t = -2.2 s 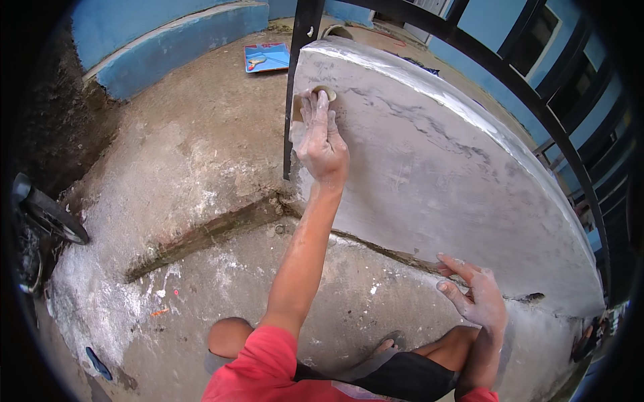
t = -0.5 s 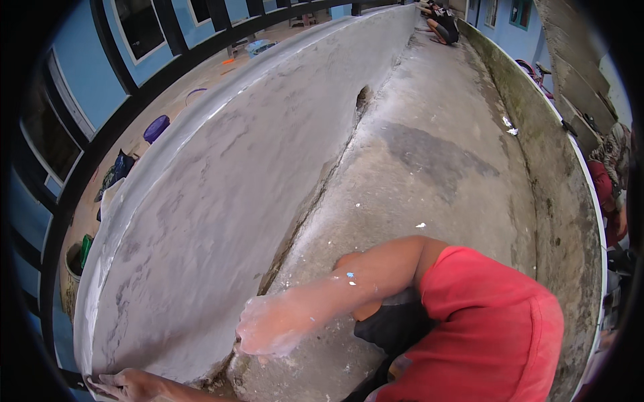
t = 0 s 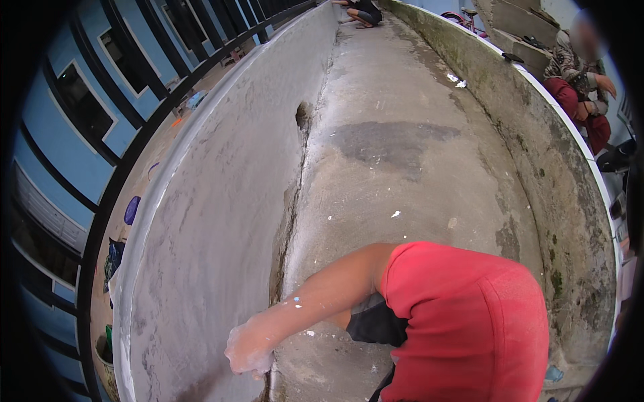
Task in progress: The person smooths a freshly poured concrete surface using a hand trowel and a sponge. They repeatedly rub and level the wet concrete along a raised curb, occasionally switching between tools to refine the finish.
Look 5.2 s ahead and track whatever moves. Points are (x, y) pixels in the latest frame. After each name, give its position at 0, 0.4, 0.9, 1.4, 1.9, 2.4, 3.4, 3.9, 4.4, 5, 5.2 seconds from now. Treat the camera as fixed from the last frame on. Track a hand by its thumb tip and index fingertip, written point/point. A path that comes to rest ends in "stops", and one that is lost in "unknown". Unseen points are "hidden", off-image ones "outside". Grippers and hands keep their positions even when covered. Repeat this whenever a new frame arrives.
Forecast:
folded piece of sandpaper (sanding pad): hidden hidden (175, 372) (183, 352) (169, 315) (129, 343) (126, 386) (152, 176) (128, 247) (191, 159) (191, 167)
left hand: outside outside (166, 384)/(161, 369) (156, 391)/(144, 385) (174, 401)/outside outside outside outside outside (163, 260)/(147, 272) (166, 270)/(153, 285)
right hand: (261, 377)/(247, 367) (236, 361)/(228, 350) (165, 361)/(168, 357) (172, 356)/(176, 355) (171, 322)/(156, 311) (137, 340)/(121, 348) (137, 397)/(134, 385) (143, 195)/(147, 189) (131, 263)/(137, 255) (186, 177)/(187, 173) (182, 185)/(181, 181)

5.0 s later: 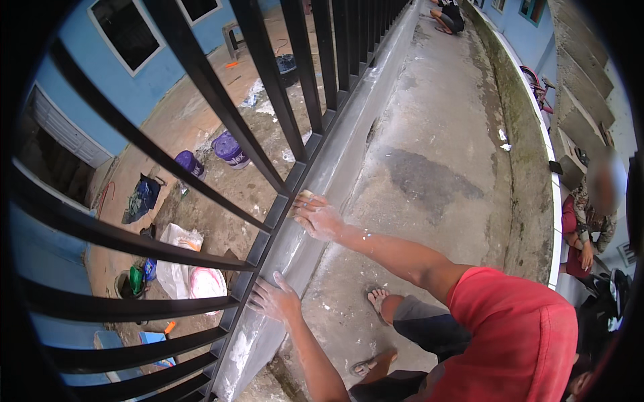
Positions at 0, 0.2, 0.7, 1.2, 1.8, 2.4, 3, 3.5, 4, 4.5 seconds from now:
folded piece of sandpaper (sanding pad): (301, 202) (299, 208) (336, 144) (370, 93) (459, 58) (512, 83) outside (497, 38) (490, 28) (484, 25)
left hand: (274, 279)/(251, 280) (270, 282)/(249, 285) (266, 290)/(244, 298) (343, 186)/(317, 187) (416, 139)/(400, 142) (427, 87)/(424, 96) outside (425, 16)/(426, 21) (406, 24)/(404, 28) (417, 22)/(417, 29)
right hand: (297, 220)/(294, 211) (294, 226)/(288, 217) (342, 154)/(333, 149) (377, 100)/(369, 97) (460, 58)/(459, 60) (509, 81)/(512, 86) (511, 73)/(514, 76) (497, 36)/(497, 39) (488, 27)/(490, 30) (483, 24)/(485, 26)

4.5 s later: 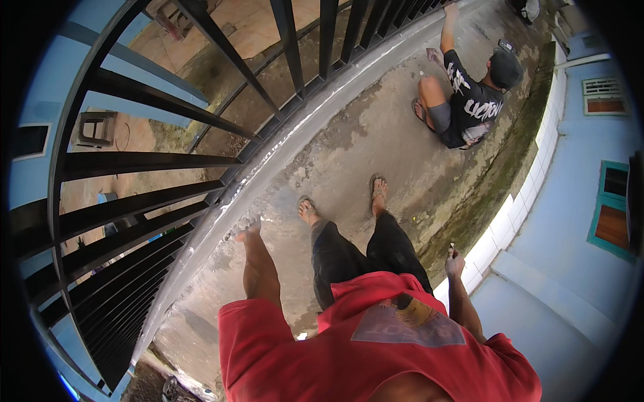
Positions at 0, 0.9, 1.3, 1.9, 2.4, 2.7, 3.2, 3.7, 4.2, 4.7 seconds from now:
folded piece of sandpaper (sanding pad): (452, 248) (342, 111) (316, 106) (252, 176) (240, 177) (288, 130) (243, 173) (225, 196) (232, 173) (224, 180)
left hand: (230, 233)/(244, 222) (295, 274)/(294, 280) (221, 222)/(209, 225) (196, 218)/(189, 216) (185, 214)/(179, 214) (186, 214)/(182, 219) (189, 213)/(186, 217) (190, 213)/(187, 216) (188, 215)/(184, 219) (188, 216)/(183, 220)
right hand: (450, 249)/(450, 250) (350, 118)/(337, 109) (320, 111)/(311, 104) (265, 175)/(250, 170) (250, 172)/(239, 174) (271, 144)/(264, 142) (245, 177)/(237, 175) (232, 196)/(225, 190) (233, 176)/(236, 170) (230, 176)/(233, 168)

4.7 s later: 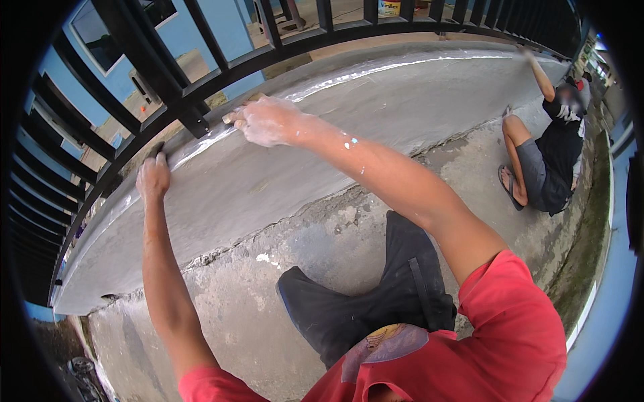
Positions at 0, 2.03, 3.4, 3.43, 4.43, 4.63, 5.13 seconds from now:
folded piece of sandpaper (sanding pad): (240, 114) hidden (408, 65) (404, 65) (261, 116) (301, 89) (355, 67)
left hand: (162, 151)/(156, 162) (175, 131)/(173, 147) (162, 151)/(155, 161) (163, 150)/(156, 160) (164, 148)/(156, 161) (160, 147)/(153, 157) (156, 150)/(156, 140)
right hand: (252, 108)/(263, 110) (477, 54)/(478, 49) (367, 87)/(367, 61) (377, 82)/(379, 56) (268, 134)/(255, 115) (305, 109)/(291, 90) (347, 85)/(339, 65)

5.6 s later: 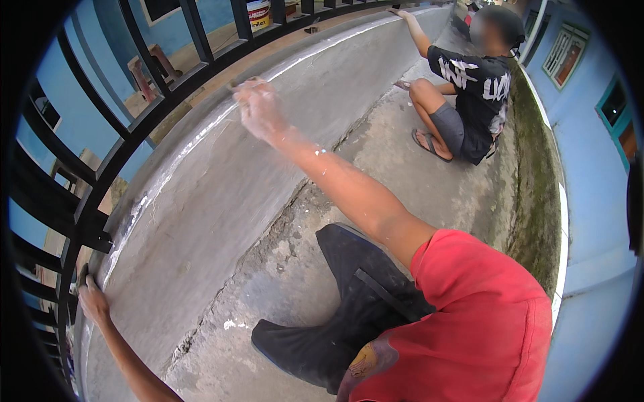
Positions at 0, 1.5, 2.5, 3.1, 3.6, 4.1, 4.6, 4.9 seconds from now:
folded piece of sandpaper (sanding pad): (248, 89) (261, 83) (124, 227) (117, 213) (120, 230) (123, 226) (127, 227) (124, 238)
left hand: (87, 273)/(84, 270) (88, 280)/(85, 274) (90, 278)/(92, 289) (89, 271)/(91, 280) (88, 280)/(90, 288) (87, 272)/(89, 280) (89, 274)/(92, 282) (88, 270)/(91, 277)
right hand: (236, 102)/(229, 93) (255, 99)/(251, 79) (127, 226)/(130, 221) (121, 210)/(130, 205) (125, 230)/(129, 226) (121, 229)/(126, 219) (131, 240)/(128, 226) (136, 250)/(117, 248)

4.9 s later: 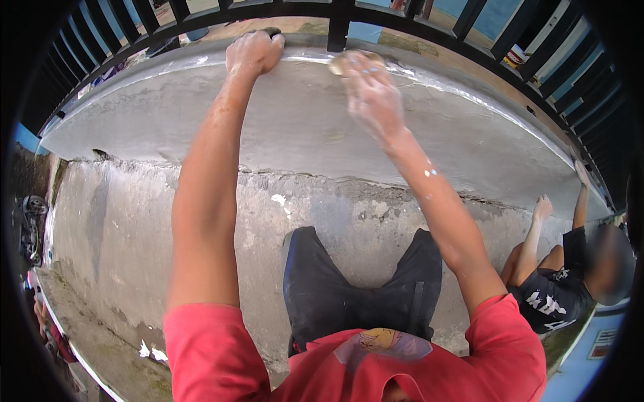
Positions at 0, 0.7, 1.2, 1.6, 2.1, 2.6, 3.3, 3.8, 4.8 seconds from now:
folded piece of sandpaper (sanding pad): (352, 63) (367, 71) (349, 68) (399, 76) (381, 70) (329, 60) (346, 60) (315, 62) (395, 73)
left hand: (274, 35)/(260, 42) (279, 38)/(269, 43) (277, 38)/(269, 44) (280, 36)/(267, 43) (274, 32)/(264, 38) (270, 37)/(260, 42) (279, 33)/(266, 43) (265, 38)/(252, 49) (260, 37)/(242, 46)
right hand: (347, 80)/(338, 59) (370, 79)/(348, 65) (356, 78)/(335, 63) (400, 90)/(386, 74) (383, 86)/(366, 76) (335, 79)/(316, 70) (356, 78)/(334, 61) (332, 81)/(312, 67) (401, 90)/(387, 78)

